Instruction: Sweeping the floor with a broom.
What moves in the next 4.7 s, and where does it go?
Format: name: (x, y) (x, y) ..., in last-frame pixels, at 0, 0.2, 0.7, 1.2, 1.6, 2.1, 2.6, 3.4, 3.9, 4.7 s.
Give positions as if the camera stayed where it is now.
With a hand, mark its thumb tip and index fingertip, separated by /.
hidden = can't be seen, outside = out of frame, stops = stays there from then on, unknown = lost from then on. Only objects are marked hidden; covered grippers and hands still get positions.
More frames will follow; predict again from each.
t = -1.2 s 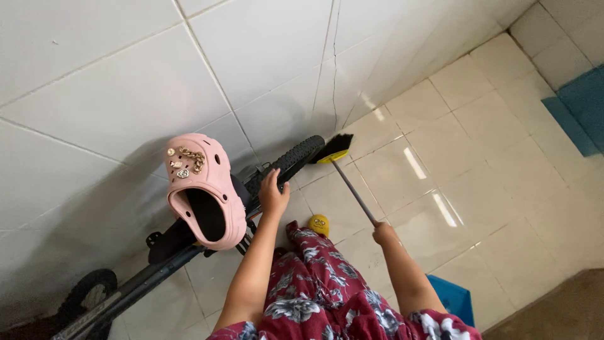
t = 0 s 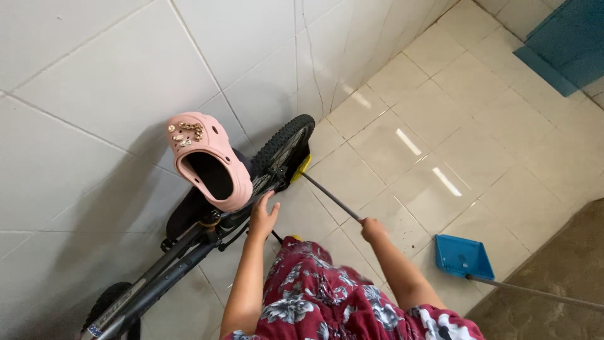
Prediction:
broom with black bristles, yellow head and gray handle: (326, 192) (342, 207) (376, 197) (308, 181) (354, 193) (364, 228) (300, 191) (293, 181) (286, 174) (288, 175)
left hand: (279, 202)/(272, 189) (269, 202)/(256, 188) (269, 196)/(252, 183) (262, 208)/(245, 195) (256, 209)/(238, 195) (254, 205)/(235, 193) (260, 220)/(244, 207) (262, 215)/(249, 202) (262, 214)/(250, 199) (269, 176)/(255, 163)
right hand: (363, 227)/(359, 221) (388, 246)/(382, 237) (412, 246)/(410, 240) (338, 213)/(334, 206) (397, 229)/(390, 221) (424, 285)/(420, 273) (350, 230)/(343, 221) (327, 221)/(326, 215) (320, 210)/(314, 202) (339, 189)/(334, 187)

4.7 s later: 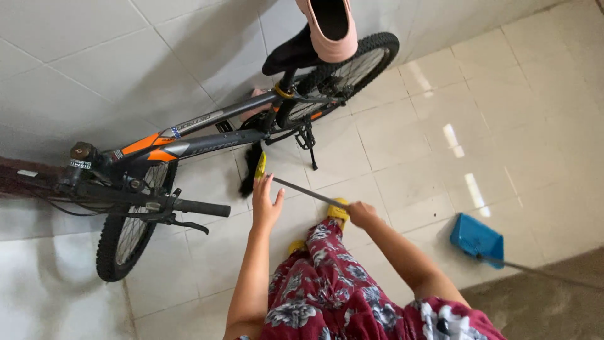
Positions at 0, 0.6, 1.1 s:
broom with black bristles, yellow head and gray handle: (300, 189) (336, 96) (283, 62)
left hand: (284, 188)/(272, 172) (298, 76)/(286, 60) outside
right hand: (351, 212)/(346, 210) (387, 103)/(380, 102) (328, 59)/(310, 60)

